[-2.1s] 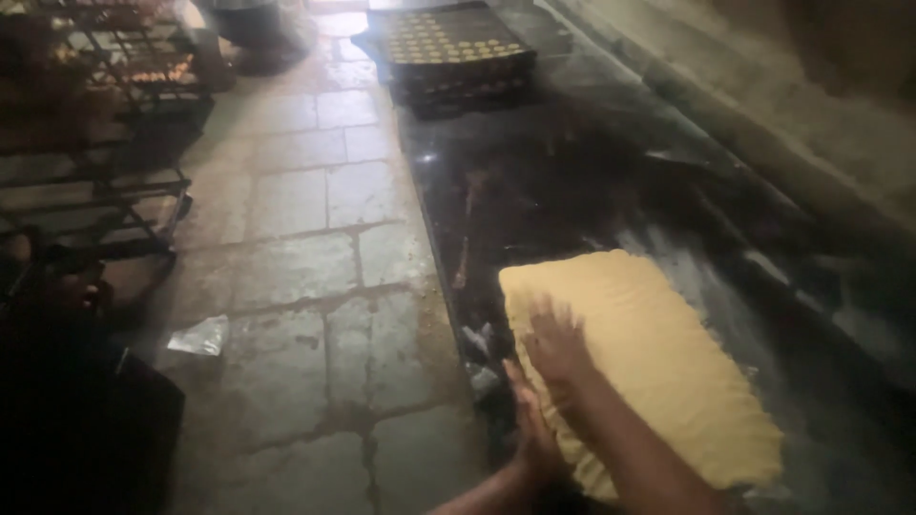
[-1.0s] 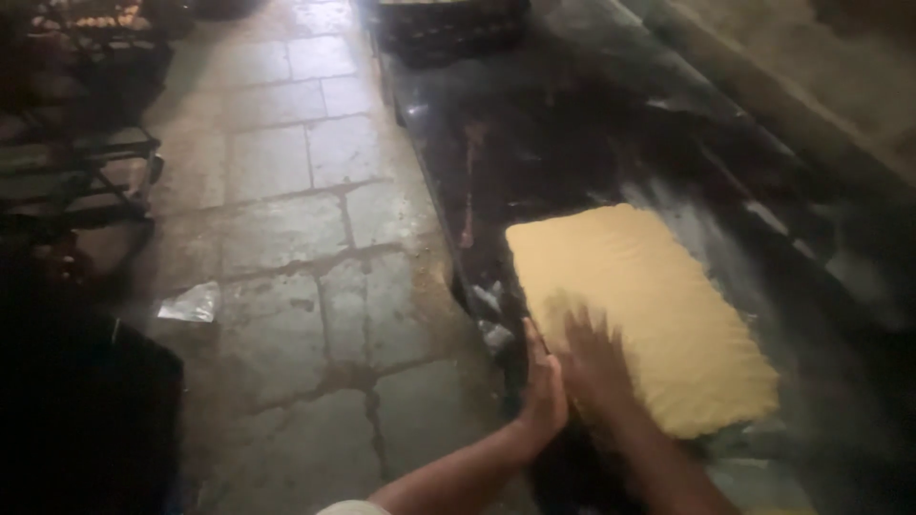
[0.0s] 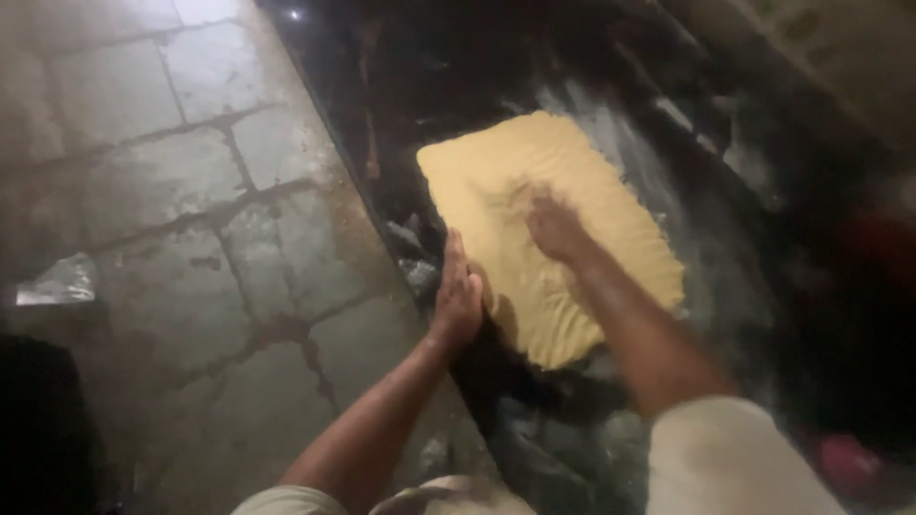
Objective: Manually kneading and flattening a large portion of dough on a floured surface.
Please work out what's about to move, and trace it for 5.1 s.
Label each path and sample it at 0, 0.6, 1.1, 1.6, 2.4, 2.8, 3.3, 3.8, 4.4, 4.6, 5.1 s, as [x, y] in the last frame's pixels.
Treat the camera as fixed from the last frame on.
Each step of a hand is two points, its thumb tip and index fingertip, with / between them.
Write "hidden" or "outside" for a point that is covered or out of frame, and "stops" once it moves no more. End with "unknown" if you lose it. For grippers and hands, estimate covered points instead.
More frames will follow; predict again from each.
yellow dough slab: [550, 233] [549, 235] [561, 234] [560, 221] [548, 237] [544, 234] [556, 234] [556, 237] [560, 233] [551, 232] [535, 210]
left hand: [474, 277]/[459, 235] [464, 267]/[455, 233] [466, 268]/[448, 235] [473, 266]/[452, 230] [464, 275]/[445, 238] [465, 271]/[449, 232] [489, 271]/[472, 243] [495, 274]/[477, 239] [502, 274]/[486, 236] [506, 274]/[487, 235] [537, 273]/[540, 226]
right hand: [525, 228]/[532, 198] [528, 274]/[539, 242] [490, 140]/[508, 111] [469, 216]/[491, 184] [553, 194]/[572, 180] [573, 231]/[596, 200] [579, 274]/[603, 242] [560, 298]/[579, 265] [536, 300]/[561, 275] [549, 301]/[568, 274] [571, 280]/[611, 267]

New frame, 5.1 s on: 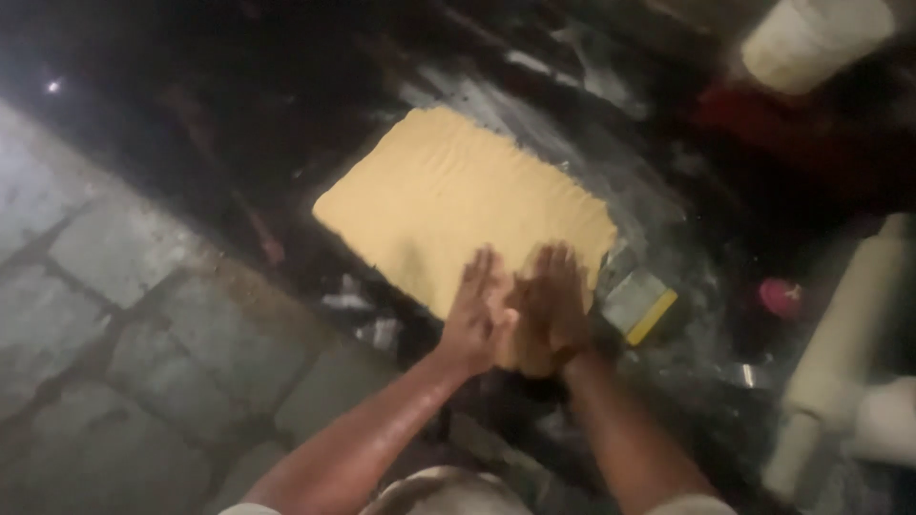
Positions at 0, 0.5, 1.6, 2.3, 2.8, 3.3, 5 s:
yellow dough slab: [465, 229] [478, 215] [467, 221] [469, 220] [461, 200] [444, 215] [469, 187]
dough scraper with yellow handle: [638, 305] [638, 305] [638, 305] [638, 305] [641, 260] [657, 239] [657, 239]
left hand: [508, 304]/[485, 250] [549, 253]/[552, 213] [587, 175]/[587, 183] [578, 163]/[576, 171] [555, 203]/[571, 179] [564, 205]/[580, 175] [562, 258]/[593, 242]
right hand: [522, 275]/[551, 246] [535, 259]/[558, 226] [557, 212]/[574, 190] [555, 185]/[569, 171] [624, 221]/[634, 220] [617, 191]/[624, 174] [623, 227]/[620, 211]

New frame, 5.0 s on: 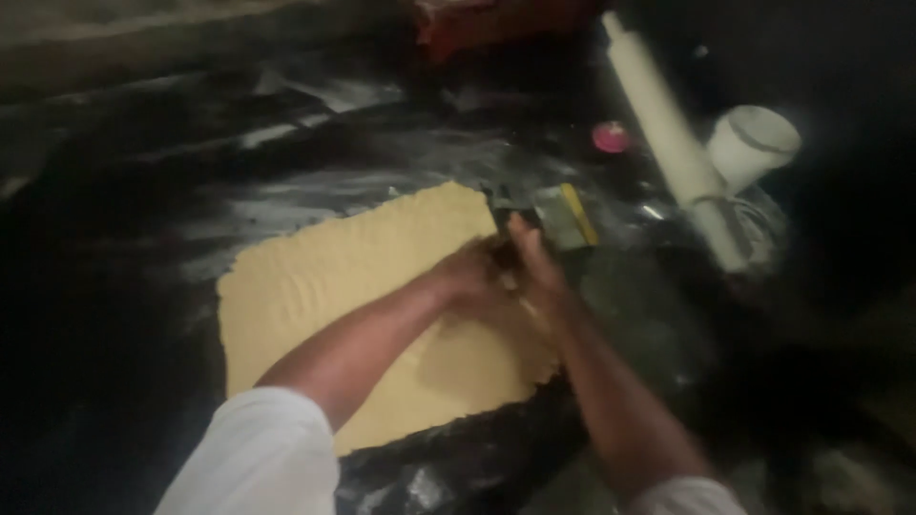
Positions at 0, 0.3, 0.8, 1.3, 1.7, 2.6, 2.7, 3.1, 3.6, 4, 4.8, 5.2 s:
yellow dough slab: [384, 315] [391, 308] [393, 319] [400, 313] [397, 325] [379, 326] [381, 334] [385, 327] [376, 320] [393, 333] stops
left hand: [519, 306]/[525, 268] [539, 335]/[537, 279] [551, 361]/[550, 317] [575, 405]/[574, 341] [552, 341]/[543, 303] [481, 263]/[483, 240] [479, 247]/[486, 235] [468, 146]/[480, 159] [436, 117]/[470, 154] [408, 130]/[440, 166] [343, 138]/[379, 174] [319, 155]/[354, 189]
right hand: [540, 240]/[517, 224] [557, 248]/[533, 231] [560, 293]/[553, 264] [623, 305]/[592, 279] [627, 303]/[590, 281] [479, 266]/[476, 270] [473, 259]/[475, 258] [472, 205]/[478, 207] [458, 200]/[470, 164] [456, 207]/[463, 186] [384, 222]/[398, 185] [346, 230]/[368, 196]

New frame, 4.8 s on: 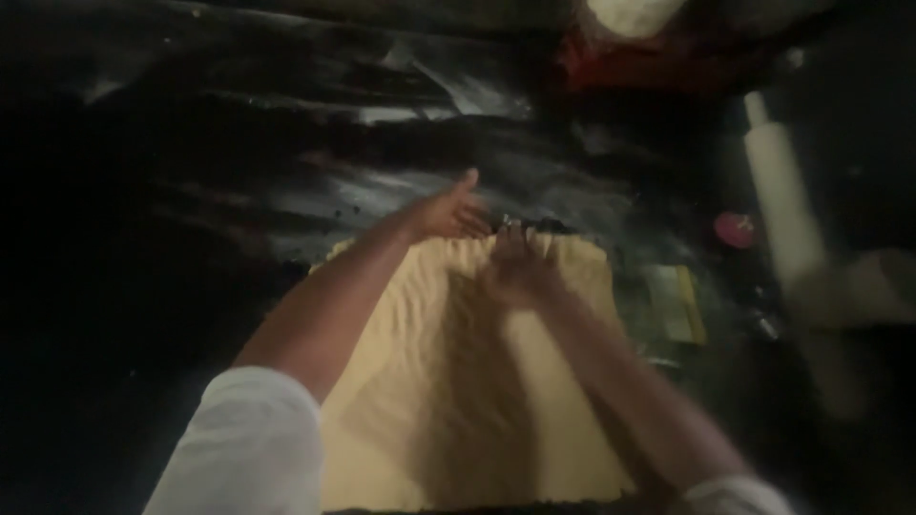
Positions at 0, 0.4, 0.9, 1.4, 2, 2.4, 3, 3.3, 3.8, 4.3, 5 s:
yellow dough slab: [465, 375] [469, 376] [469, 381] [465, 383] [456, 371] [432, 379] [459, 383] [476, 400] [498, 434] [495, 441] [505, 390]
left hand: [467, 168]/[484, 207] [437, 179]/[456, 216] [404, 191]/[423, 226] [354, 199]/[377, 224] [272, 224]/[302, 214] [220, 253]/[270, 228] [265, 251]/[296, 232] [272, 271]/[302, 247] [276, 345]/[295, 312] [267, 417]/[314, 365] [309, 473]/[324, 425]
right hand: [482, 262]/[504, 224] [447, 265]/[473, 230] [426, 284]/[432, 249] [375, 285]/[387, 246] [311, 284]/[334, 245] [400, 181]/[413, 175] [342, 254]/[337, 220] [328, 251]/[334, 214] [319, 272]/[332, 224] [296, 326]/[304, 279] [309, 369]/[305, 321]

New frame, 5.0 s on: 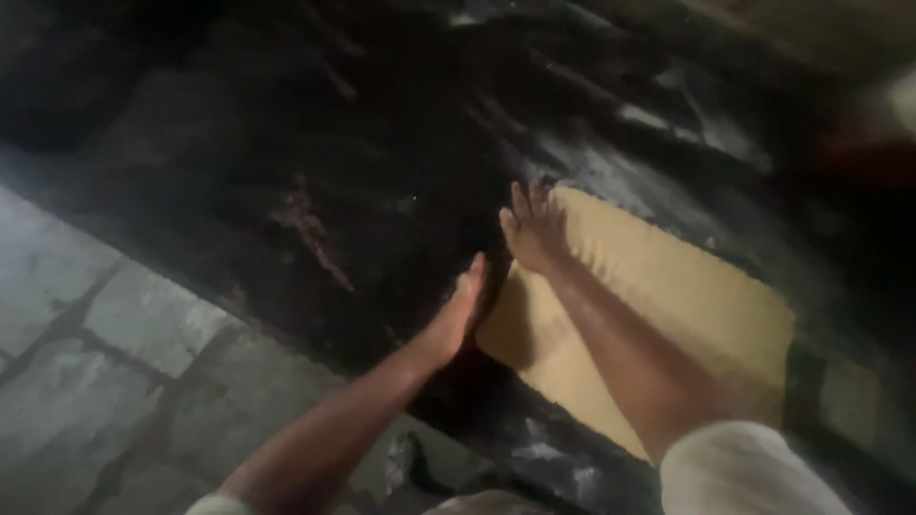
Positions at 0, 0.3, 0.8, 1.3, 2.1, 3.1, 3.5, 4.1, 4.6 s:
left hand: [470, 280]/[488, 264] [446, 301]/[454, 264] [446, 320]/[449, 266] [480, 311]/[474, 261] [484, 280]/[480, 239] [477, 283]/[472, 243] [463, 278]/[468, 245] [457, 293]/[453, 253] [456, 312]/[438, 263]
right hand: [502, 219]/[517, 186] [496, 243]/[511, 206] [528, 259]/[536, 228] [586, 232]/[604, 209] [555, 211]/[571, 190] [485, 294]/[505, 251] [539, 260]/[551, 237] [514, 307]/[545, 262] [507, 276]/[539, 241]

